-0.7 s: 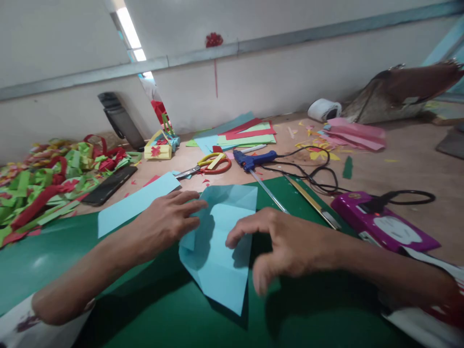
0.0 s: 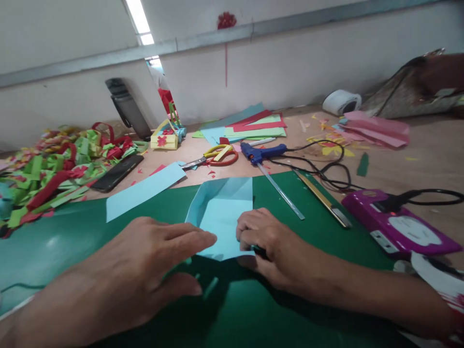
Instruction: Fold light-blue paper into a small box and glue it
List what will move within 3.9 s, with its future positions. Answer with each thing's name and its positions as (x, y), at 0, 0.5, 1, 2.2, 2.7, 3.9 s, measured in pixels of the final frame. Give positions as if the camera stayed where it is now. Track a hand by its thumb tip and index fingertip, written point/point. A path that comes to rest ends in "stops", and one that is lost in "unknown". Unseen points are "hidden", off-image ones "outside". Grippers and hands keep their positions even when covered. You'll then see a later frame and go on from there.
folded light-blue paper box: (221, 218) (221, 217) (224, 215) (226, 215) (223, 210) (219, 206)
left hand: (204, 272)/(219, 246) (205, 237)/(209, 241) (244, 296)/(246, 269) (250, 314)/(240, 268) (246, 302)/(239, 270) (236, 284)/(236, 260)
right hand: (244, 257)/(253, 262) (238, 234)/(260, 255) (244, 240)/(261, 250) (256, 269)/(258, 270) (253, 250)/(255, 259) (242, 231)/(247, 240)

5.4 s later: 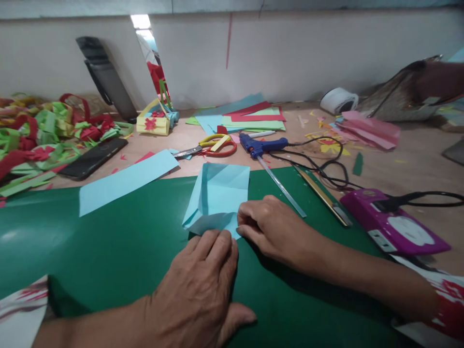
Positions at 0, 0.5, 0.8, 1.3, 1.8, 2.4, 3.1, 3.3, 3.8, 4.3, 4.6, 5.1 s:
folded light-blue paper box: (218, 199) (218, 199) (217, 200) (218, 201) (218, 199) (218, 201) (235, 199) (230, 195) (222, 197) (225, 195) (224, 191) (225, 186)
left hand: (260, 322)/(241, 251) (258, 316)/(240, 252) (257, 317)/(240, 253) (257, 320)/(237, 257) (258, 323)/(241, 253) (257, 323)/(240, 256) (224, 236)/(220, 245) (199, 214)/(199, 219) (182, 195)/(195, 192) (219, 221)/(214, 240) (214, 215)/(214, 228) (217, 213)/(220, 204)
right hand: (241, 226)/(246, 233) (237, 234)/(248, 234) (239, 233)/(249, 234) (246, 226)/(250, 233) (232, 229)/(251, 233) (244, 220)/(250, 222) (265, 176)/(251, 170) (264, 187)/(254, 186) (262, 203)/(246, 209) (255, 210)/(242, 208) (261, 219)/(246, 226) (242, 225)/(226, 225)

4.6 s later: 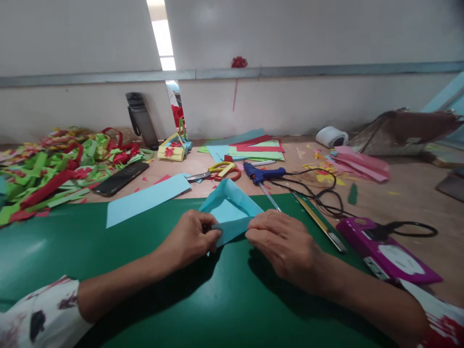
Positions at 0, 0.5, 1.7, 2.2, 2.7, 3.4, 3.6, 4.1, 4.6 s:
folded light-blue paper box: (229, 212) (229, 208) (227, 212) (225, 214) (224, 216) (222, 217) stops
left hand: (220, 233)/(219, 245) (222, 232)/(225, 224) (207, 242)/(215, 245) (198, 262)/(219, 256) (200, 262)/(219, 261) (210, 243)/(208, 252) (210, 242)/(207, 251) (209, 241)/(206, 251) (206, 245)/(204, 251)
right hand: (259, 237)/(247, 242) (244, 243)/(230, 244) (225, 254)/(230, 259) (230, 257)/(228, 258) (234, 261)/(227, 260) (234, 263)/(226, 260) (233, 261)/(227, 259) (234, 265)/(225, 263) (234, 267)/(229, 270)

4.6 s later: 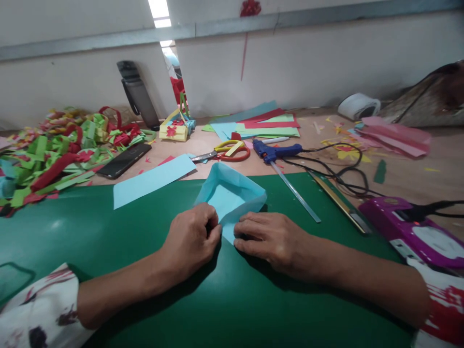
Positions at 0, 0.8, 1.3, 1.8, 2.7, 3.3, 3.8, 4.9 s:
left hand: (215, 226)/(213, 232) (236, 270)/(236, 252) (240, 275)/(241, 239) (243, 279)/(242, 242) (231, 248)/(232, 246) (227, 237)/(227, 245) (223, 241)/(226, 249) (227, 251)/(232, 252)
right hand: (245, 248)/(239, 250) (258, 225)/(247, 232) (256, 232)/(246, 236) (261, 228)/(254, 229) (244, 239)/(249, 243) (239, 234)/(241, 242) (245, 232)/(245, 241) (233, 240)/(241, 249)

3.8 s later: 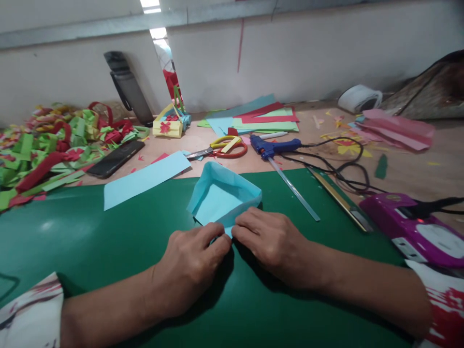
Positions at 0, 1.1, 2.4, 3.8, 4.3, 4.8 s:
folded light-blue paper box: (223, 197) (219, 202) (218, 202) (220, 205) stops
left hand: (219, 242)/(222, 251) (222, 253)/(228, 254) (227, 277)/(229, 258) (229, 288)/(232, 252) (227, 284)/(229, 253) (221, 277)/(225, 261)
right hand: (241, 233)/(241, 242) (229, 241)/(237, 250) (231, 236)/(237, 245) (249, 268)/(240, 256) (247, 264)/(229, 250) (251, 265)/(236, 252)

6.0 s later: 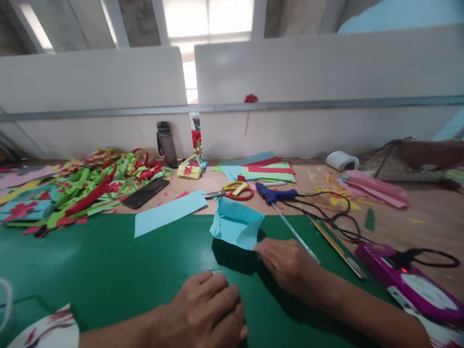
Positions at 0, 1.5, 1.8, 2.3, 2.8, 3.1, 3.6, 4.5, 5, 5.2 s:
folded light-blue paper box: (237, 224) (271, 230) (265, 221) (260, 228) (255, 224) (254, 233) (254, 225) (257, 217) stops
left hand: (243, 321)/(243, 318) (256, 229)/(249, 230) (253, 224)/(244, 224) (262, 215)/(250, 233) (261, 210)/(244, 219) (260, 220)/(252, 221) (265, 221)/(252, 191) (262, 220)/(259, 216) (257, 229)/(265, 222) (254, 227)/(263, 220)
right hand: (263, 253)/(257, 260) (264, 219)/(258, 218) (263, 200)/(262, 200) (265, 210)/(259, 210) (278, 213)/(271, 206) (269, 220)/(264, 219) (273, 221)/(274, 230) (276, 219)/(276, 229) stops

